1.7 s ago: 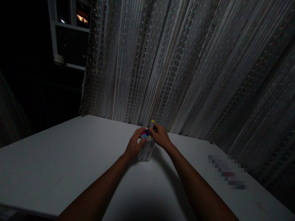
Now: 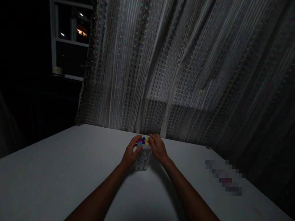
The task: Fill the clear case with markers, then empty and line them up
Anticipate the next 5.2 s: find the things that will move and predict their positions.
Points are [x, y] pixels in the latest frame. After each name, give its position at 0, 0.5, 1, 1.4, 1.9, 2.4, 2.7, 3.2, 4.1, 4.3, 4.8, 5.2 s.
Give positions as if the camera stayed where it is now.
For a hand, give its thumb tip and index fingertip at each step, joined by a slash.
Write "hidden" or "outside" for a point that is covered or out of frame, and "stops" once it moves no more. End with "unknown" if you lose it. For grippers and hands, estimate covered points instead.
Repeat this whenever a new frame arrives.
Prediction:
clear plastic case of markers: [143, 156] [145, 155] [148, 152] [143, 154] [147, 149] [146, 155] [148, 154] [148, 154] [144, 150] [148, 149] stops
left hand: [141, 145]/[142, 136] [147, 160]/[146, 142] [144, 151]/[141, 142] [139, 145]/[137, 141] [142, 147]/[136, 135] [142, 151]/[139, 143] [143, 158]/[143, 149] [144, 161]/[145, 152] [135, 135]/[136, 133] unknown
right hand: [150, 137]/[147, 134] [147, 148]/[152, 137] [162, 146]/[160, 142] [153, 149]/[151, 149] [161, 145]/[152, 147] [161, 145]/[155, 147] [163, 142]/[158, 140] [156, 146]/[160, 135] [151, 155]/[152, 145] [158, 147]/[159, 142] [160, 144]/[161, 140] [160, 144]/[160, 141]

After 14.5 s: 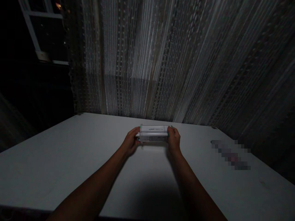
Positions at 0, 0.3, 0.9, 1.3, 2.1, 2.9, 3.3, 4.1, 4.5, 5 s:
left hand: [142, 129]/[143, 128] [142, 129]/[142, 131] [137, 128]/[144, 130] [141, 129]/[144, 128] [143, 131]/[144, 133] [144, 131]/[145, 132] [144, 130]/[145, 130] [143, 132]/[142, 135] [143, 132]/[142, 135] [139, 129]/[145, 132]
right hand: [169, 126]/[167, 127] [169, 126]/[168, 127] [162, 128]/[164, 123] [167, 126]/[168, 123] [170, 125]/[170, 125] [174, 125]/[173, 126] [172, 127]/[170, 128] [170, 127]/[170, 128] [171, 126]/[170, 127] [168, 126]/[168, 126]

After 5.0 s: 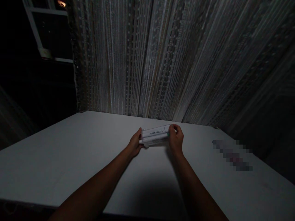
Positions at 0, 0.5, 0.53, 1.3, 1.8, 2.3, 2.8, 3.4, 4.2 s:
left hand: [141, 128]/[147, 131] [140, 128]/[149, 132] [140, 128]/[148, 132] [142, 128]/[147, 133] [146, 130]/[148, 129] [144, 131]/[144, 132] [144, 131]/[144, 132] [147, 131]/[149, 128] [147, 138]/[144, 134]

